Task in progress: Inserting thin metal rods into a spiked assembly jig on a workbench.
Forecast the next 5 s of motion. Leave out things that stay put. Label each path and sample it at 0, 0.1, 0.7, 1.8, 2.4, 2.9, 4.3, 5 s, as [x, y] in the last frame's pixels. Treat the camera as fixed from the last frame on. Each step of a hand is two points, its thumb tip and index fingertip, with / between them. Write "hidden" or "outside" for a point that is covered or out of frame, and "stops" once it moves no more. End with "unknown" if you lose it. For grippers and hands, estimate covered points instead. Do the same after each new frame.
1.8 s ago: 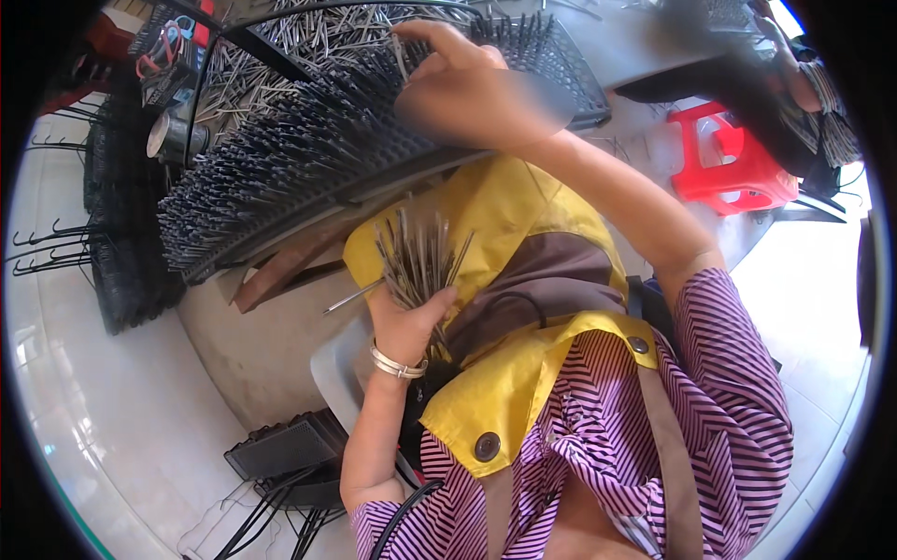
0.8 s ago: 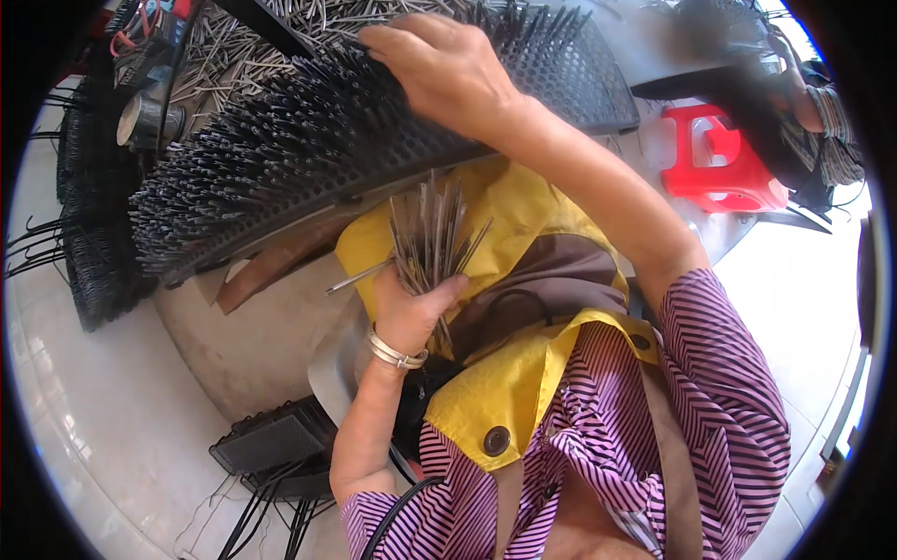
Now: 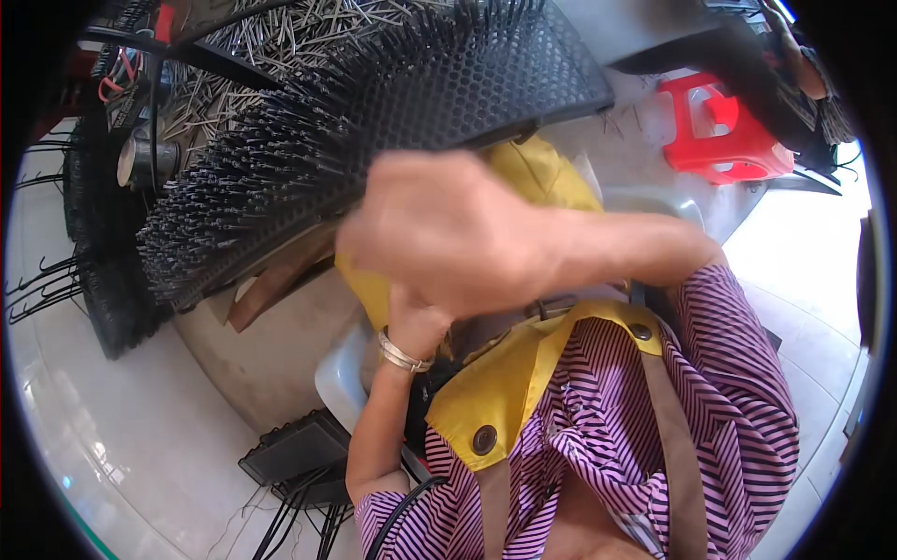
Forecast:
bundle of thin metal rods: [442, 262] [444, 263] [418, 272] [412, 277] [409, 268] [410, 270] [417, 263] [415, 263]
thin metal rod: [372, 175] [379, 145] [340, 46] hidden hidden hidden hidden hidden
thin metal rod: hidden hidden hidden [400, 226] [399, 69] [360, 74] hidden hidden
thin metal rod: hidden hidden hidden hidden hidden hidden [419, 76] [297, 101]
left hand: [467, 283]/[452, 256] [470, 287]/[452, 252] [448, 295]/[431, 268] [448, 294]/[428, 265] [444, 288]/[429, 268] stops
right hand: [400, 282]/[367, 248] [375, 118]/[375, 77] [343, 57]/[357, 42] [424, 230]/[418, 217] [422, 26]/[427, 35] [373, 39]/[378, 41] [427, 48]/[427, 49] [335, 111]/[333, 100]

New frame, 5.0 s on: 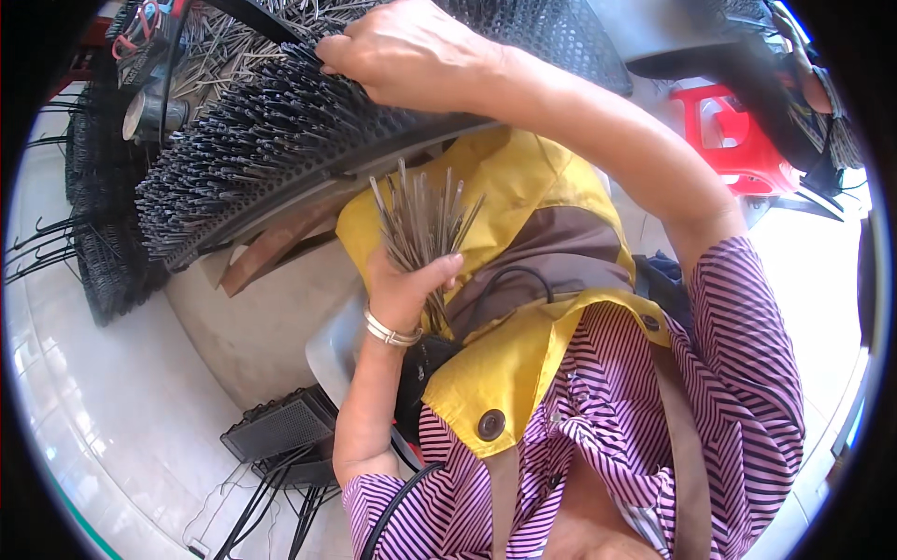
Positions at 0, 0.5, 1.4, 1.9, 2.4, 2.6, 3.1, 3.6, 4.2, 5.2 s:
bundle of thin metal rods: [422, 235] [427, 239] [431, 241] [430, 240] [426, 229] [418, 227] [424, 229] [424, 231] [415, 217] [401, 249]
thin metal rod: hidden hidden [443, 9] outside hidden hidden hidden hidden hidden hidden
thin metal rod: hidden hidden hidden hidden hidden hidden [449, 137] [429, 6] hidden hidden
left hand: [457, 262]/[443, 244] [460, 262]/[449, 242] [466, 265]/[450, 241] [463, 266]/[449, 247] [459, 258]/[445, 238] [451, 254]/[440, 240] [455, 253]/[440, 237] [454, 253]/[439, 237] [455, 238]/[442, 225] [447, 264]/[434, 241]
right hand: [357, 72]/[356, 61] [412, 173]/[413, 161] outside outside [417, 27]/[414, 18] [402, 125]/[414, 102] [472, 85]/[474, 96] outside [410, 17]/[427, 6] [436, 214]/[439, 216]

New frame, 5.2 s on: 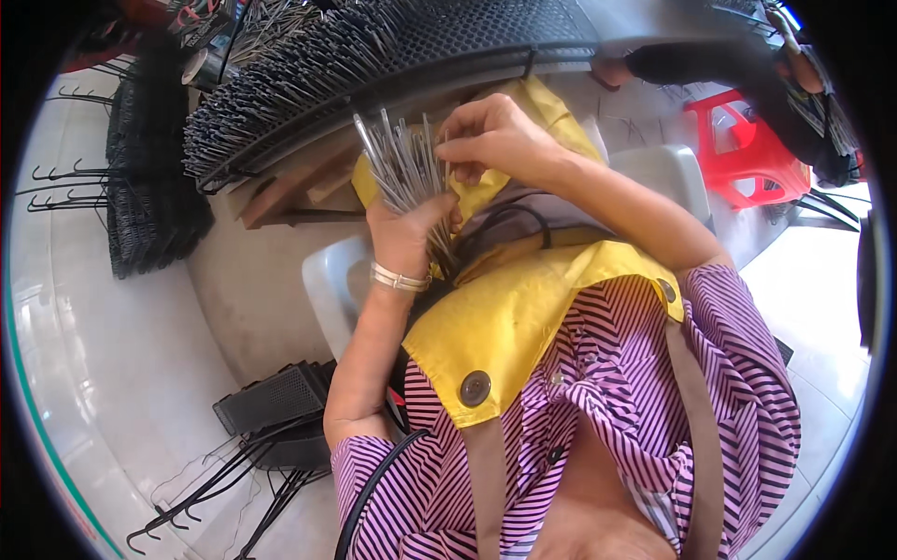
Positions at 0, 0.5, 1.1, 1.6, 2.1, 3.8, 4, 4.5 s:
bundle of thin metal rods: [408, 179] [411, 181] [418, 185] [414, 187] [412, 185] [411, 182] [401, 184] [376, 183]
thin metal rod: [447, 168] [471, 108] outside hidden hidden hidden hidden hidden
thin metal rod: hidden hidden hidden hidden hidden [471, 113] [480, 68] [422, 11]
thin metal rod: hidden hidden hidden hidden hidden [434, 151] [421, 151] [408, 142]
left hand: [448, 195]/[439, 177] [449, 199]/[444, 194] [456, 204]/[446, 200] [454, 204]/[444, 198] [452, 203]/[442, 197] [442, 198]/[438, 189] [431, 196]/[428, 188] [409, 188]/[404, 179]
right hand: [441, 146]/[444, 151] [488, 73]/[485, 78] outside outside [408, 7]/[410, 2] [473, 99]/[466, 63] [482, 61]/[476, 26] outside

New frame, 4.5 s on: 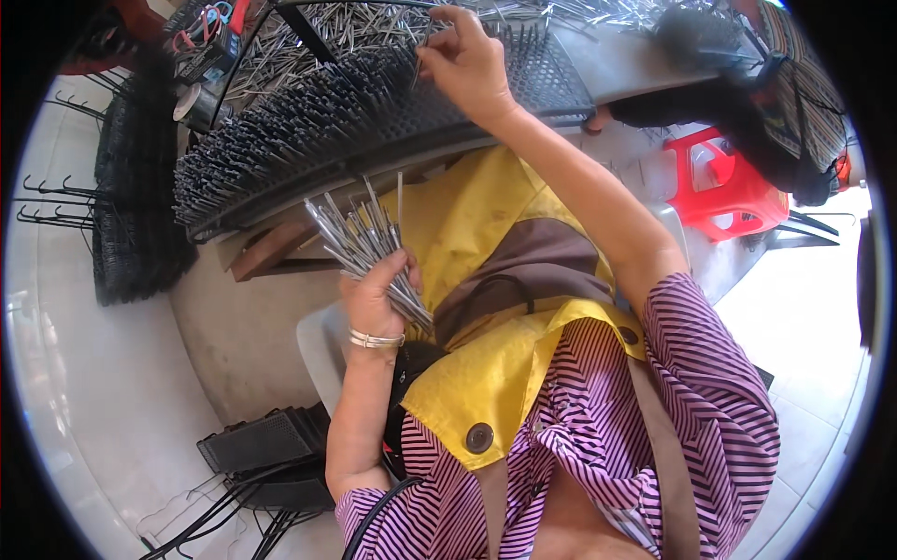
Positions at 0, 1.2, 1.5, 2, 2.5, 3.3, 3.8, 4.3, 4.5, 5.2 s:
bundle of thin metal rods: [367, 248] [375, 246] [374, 245] [371, 246] [386, 246] [389, 247] [395, 247] [393, 248] [390, 246] [403, 248]
thin metal rod: [399, 207] [409, 208] [407, 210] [402, 208] [439, 66] hidden hidden hidden hidden hidden
thin metal rod: hidden hidden hidden hidden [401, 210] [405, 204] [445, 92] [398, 71] hidden hidden
left hand: [400, 255]/[394, 244] [403, 255]/[405, 249] [401, 255]/[409, 252] [400, 255]/[402, 245] [417, 261]/[414, 243] [421, 261]/[420, 244] [428, 264]/[430, 255] [427, 263]/[424, 248] [424, 259]/[426, 253] [435, 268]/[437, 244]
right hand: [424, 51]/[432, 16] [384, 47]/[374, 37] [389, 62]/[392, 56] [402, 152]/[408, 149] [454, 33]/[454, 31] [405, 187]/[409, 177] [447, 68]/[448, 58] [398, 68]/[397, 53] [387, 85]/[399, 78] [430, 194]/[430, 203]

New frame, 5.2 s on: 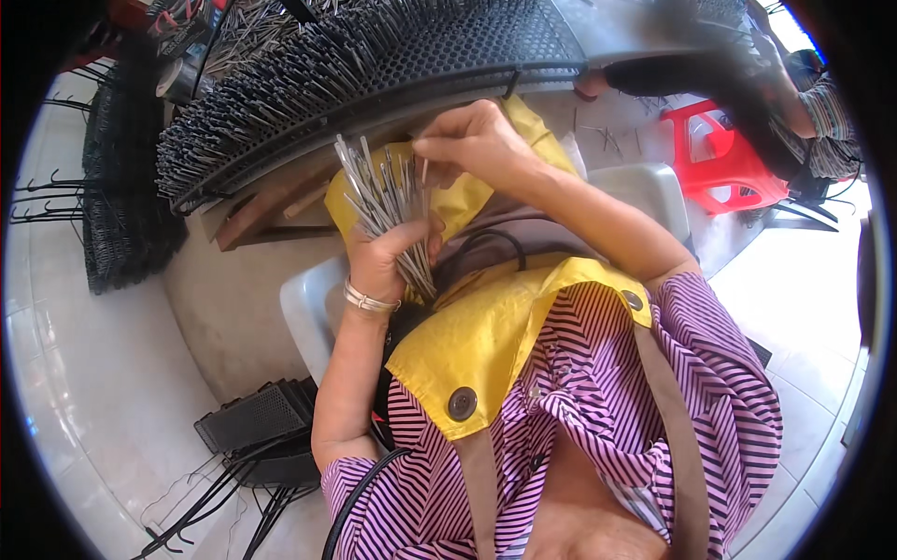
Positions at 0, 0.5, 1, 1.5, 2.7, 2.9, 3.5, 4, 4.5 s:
bundle of thin metal rods: [388, 204] [390, 206] [386, 204] [389, 203] [385, 203] [380, 202] [420, 218] [413, 211] [410, 211]
thin metal rod: [423, 179] [437, 148] [418, 29] [398, 35] hidden hidden hidden hidden hidden
thin metal rod: hidden hidden hidden hidden hidden hidden [400, 126] [447, 27] [419, 23]
left hand: [422, 224]/[424, 200] [427, 231]/[424, 202] [424, 227]/[422, 209] [424, 227]/[419, 195] [422, 225]/[419, 194] [419, 224]/[416, 203] [451, 243]/[448, 214] [443, 240]/[441, 212] [441, 241]/[439, 211]
right hand: [416, 147]/[416, 157] [440, 110]/[437, 115] outside outside [372, 28]/[386, 28] [375, 58]/[399, 44] [395, 101]/[391, 107] outside/[463, 0] [426, 1]/outside

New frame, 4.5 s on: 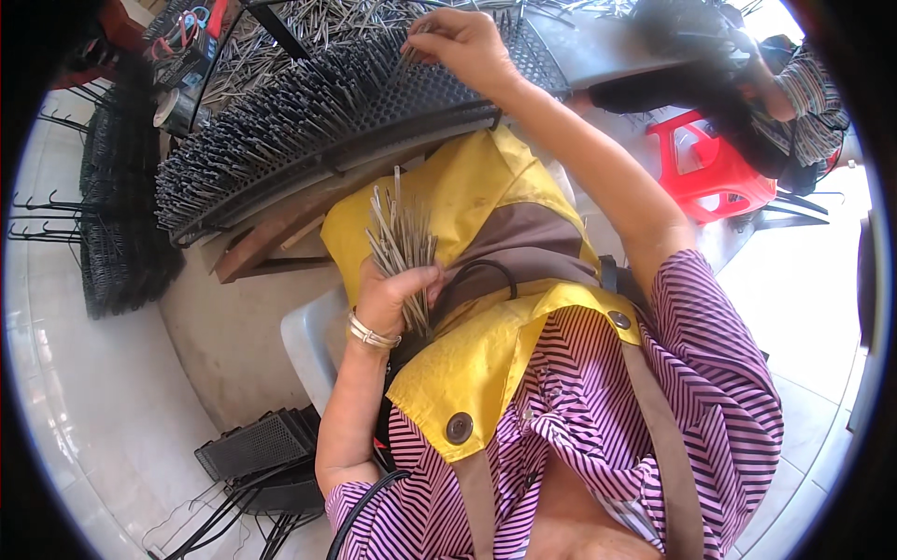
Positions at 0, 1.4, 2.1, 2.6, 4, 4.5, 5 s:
bundle of thin metal rods: [404, 245] [409, 251] [372, 238] [373, 239] [367, 239] [387, 240] [392, 250]
thin metal rod: hidden [418, 168] [421, 180] [425, 184] [421, 181] [477, 180] [514, 138]
left hand: [434, 273]/[431, 244] [439, 273]/[436, 252] [399, 242]/[396, 229] [406, 248]/[402, 241] [406, 247]/[401, 242] [420, 257]/[413, 245] [421, 267]/[413, 243]
right hand: [411, 37]/[407, 33] [415, 153]/[412, 155] [416, 149]/[417, 155] [426, 137]/[427, 150] [421, 125]/[424, 137] [454, 152]/[462, 162] [505, 126]/[508, 131]

